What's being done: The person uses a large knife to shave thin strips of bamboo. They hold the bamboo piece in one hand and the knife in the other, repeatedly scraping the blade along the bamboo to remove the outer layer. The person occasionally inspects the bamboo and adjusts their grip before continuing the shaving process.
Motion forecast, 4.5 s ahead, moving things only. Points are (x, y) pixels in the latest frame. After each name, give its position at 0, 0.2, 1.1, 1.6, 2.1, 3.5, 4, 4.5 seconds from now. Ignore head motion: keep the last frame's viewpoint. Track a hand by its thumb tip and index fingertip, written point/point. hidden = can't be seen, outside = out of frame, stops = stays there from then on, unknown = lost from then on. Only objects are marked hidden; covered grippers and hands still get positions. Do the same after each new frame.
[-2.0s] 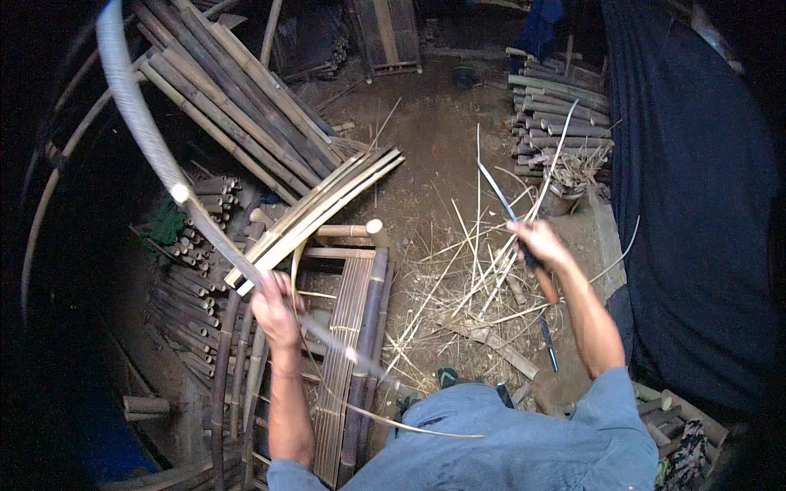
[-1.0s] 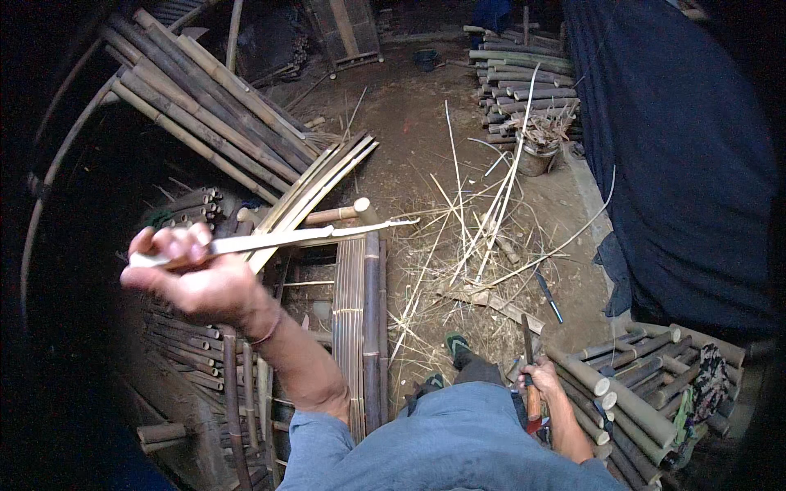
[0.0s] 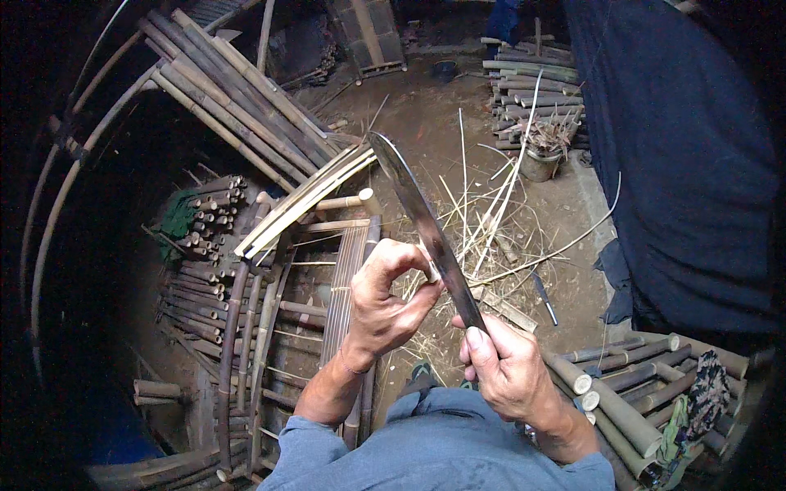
large knife with wooden handle: (447, 268) (451, 271) (462, 273) (430, 233) (397, 193) (380, 172) (339, 156) (367, 176)
long flat bamboo strip: (430, 264) (440, 281) (457, 239) (467, 213) (433, 144) (390, 126) (374, 122) (362, 101)
split-off inner bamboo layer: hidden hidden hidden hidden (441, 117) (436, 88) (353, 106) (417, 69)
left hand: (434, 284)/(422, 265) (444, 288)/(433, 268) (558, 212)/(534, 170) (441, 221)/(430, 194) (382, 145)/(379, 150) (294, 110)/(316, 126) (277, 101)/(301, 116) (286, 82)/(303, 88)
right hand: (469, 337)/(461, 326) (475, 338)/(464, 328) (470, 306)/(477, 305) (448, 262)/(457, 266) (415, 220)/(425, 224) (392, 199)/(403, 198) (366, 190)/(376, 182) (384, 191)/(395, 193)

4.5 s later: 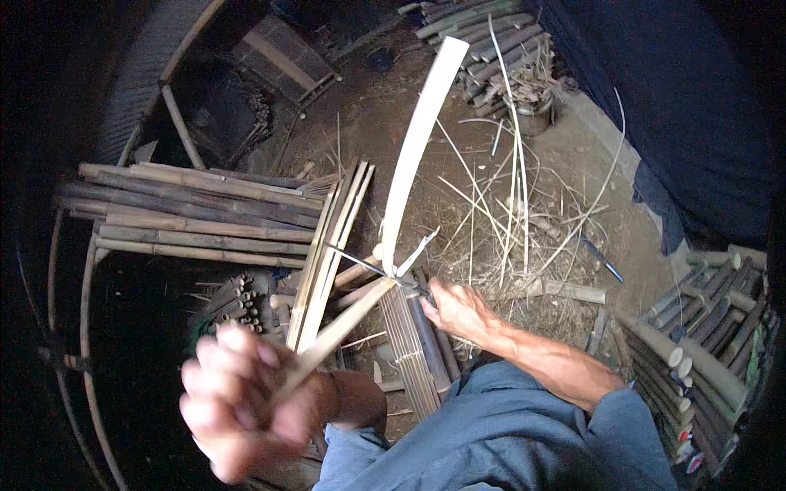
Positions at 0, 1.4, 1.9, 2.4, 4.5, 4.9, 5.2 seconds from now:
large knife with wooden handle: (395, 280) (360, 144) (423, 171) (415, 146) (469, 251) (475, 275) (495, 268)
long flat bamboo strip: (356, 312) (313, 151) (374, 147) (378, 134) (426, 183) (440, 227) (456, 226)
split-off inner bamboo layer: (415, 145) (304, 128) (386, 98) (388, 111) (446, 179) (448, 170) (477, 177)
left hand: (226, 466)/(239, 378) (221, 157)/(265, 129) (337, 110)/(363, 115) (329, 121)/(354, 114) (380, 160)/(392, 156) (357, 201)/(368, 193) (396, 220)/(408, 220)
right hand: (428, 289)/(442, 281) (374, 159)/(391, 152) (420, 179)/(435, 178) (418, 147)/(428, 147) (477, 255)/(482, 253) (488, 280)/(494, 276) (505, 275)/(512, 270)

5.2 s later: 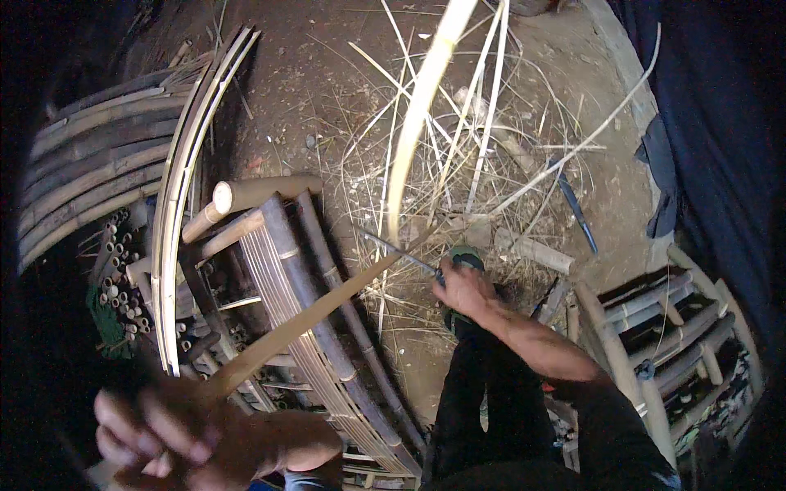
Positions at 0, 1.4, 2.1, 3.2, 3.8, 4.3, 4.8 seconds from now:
large knife with wooden handle: (418, 261) (434, 285) (453, 249) (450, 259) (508, 291) outside hidden
long flat bamboo strip: (313, 314) hidden (452, 279) hidden (301, 473) outside outside
split-off inner bamboo layer: (416, 113) hidden (459, 143) hidden (533, 120) stops
right hand: (435, 281)/(447, 269) (464, 309)/(473, 298) (457, 271)/(463, 262) (462, 272)/(469, 265) (492, 320)/(490, 316) outside unknown

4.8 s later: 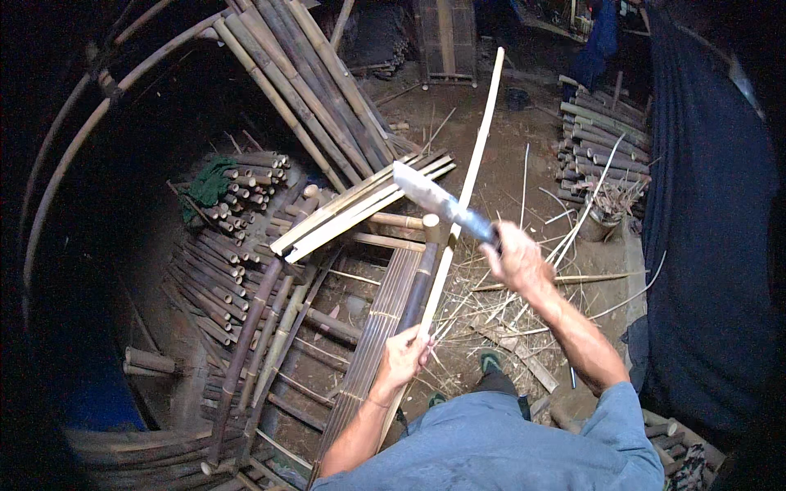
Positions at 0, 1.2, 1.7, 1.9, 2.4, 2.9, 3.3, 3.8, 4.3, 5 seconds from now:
large knife with wooden handle: (467, 220) (519, 109) (546, 95) (452, 253) (519, 144) (550, 92) (544, 131) (475, 177) (447, 248) (475, 179)
long flat bamboo strip: (448, 255) (479, 241) (440, 247) (441, 229) (496, 219) (498, 239) (470, 251) (462, 233) (442, 226) (452, 253)
left hand: (427, 335)/(433, 337) (399, 427)/(396, 430) (393, 417)/(392, 411) (434, 311)/(437, 301) (441, 385)/(443, 370) (395, 443)/(401, 449) (393, 437)/(392, 445) (438, 345)/(445, 335) (442, 265)/(452, 270) (443, 363)/(449, 363)
right hand: (483, 246)/(497, 230) (534, 122)/(547, 122) (550, 117)/(561, 132) (472, 263)/(489, 250) (528, 161)/(539, 165) (564, 105)/(574, 110) (539, 137)/(540, 151) (462, 188)/(465, 202) (455, 260)/(478, 244) (480, 189)/(500, 186)

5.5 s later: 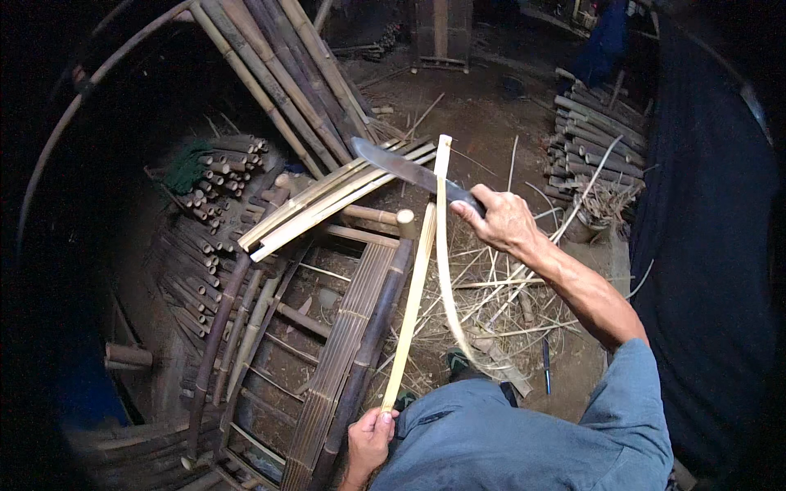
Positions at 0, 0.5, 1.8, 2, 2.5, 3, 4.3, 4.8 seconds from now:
large knife with wooden handle: (442, 188) (452, 174) (561, 126) (448, 230) (536, 147) (561, 150) (426, 191) (444, 209)
long flat bamboo strip: (419, 276) (430, 286) (460, 284) (423, 254) (450, 285) (480, 300) (411, 249) (435, 239)
left hand: (387, 412)/(395, 412) (389, 417)/(395, 415) (392, 426)/(399, 430) (396, 371)/(392, 365) (396, 419)/(400, 415) (399, 436)/(404, 452) (387, 359)/(395, 349) (399, 386)/(399, 374)
right hand: (454, 215)/(474, 210) (466, 231)/(487, 217) (559, 136)/(554, 164) (470, 250)/(491, 238) (536, 172)/(543, 191) (552, 156)/(544, 178) (435, 217)/(445, 216) (455, 234)/(476, 233)

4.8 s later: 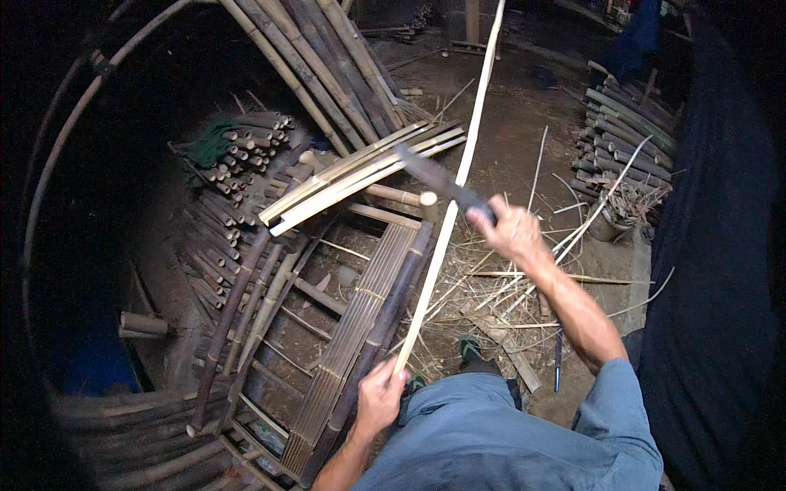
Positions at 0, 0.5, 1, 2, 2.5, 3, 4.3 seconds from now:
large knife with wooden handle: (459, 194) (415, 321) (487, 162) (452, 210) (501, 142) (493, 121) (537, 173)
long flat bamboo strip: (448, 223) (433, 214) (460, 230) (452, 199) (469, 227) (462, 212) (510, 217)
left hand: (401, 370)/(402, 358) (403, 341)/(407, 325) (391, 413)/(394, 392) (419, 319)/(428, 311) (386, 423)/(394, 418) (372, 436)/(380, 433) (436, 373)/(435, 366)
right hand: (468, 219)/(491, 220) (430, 331)/(453, 309) (499, 183)/(518, 188) (462, 242)/(486, 230) (517, 165)/(536, 164) (518, 138)/(539, 127) (545, 191)/(560, 197)

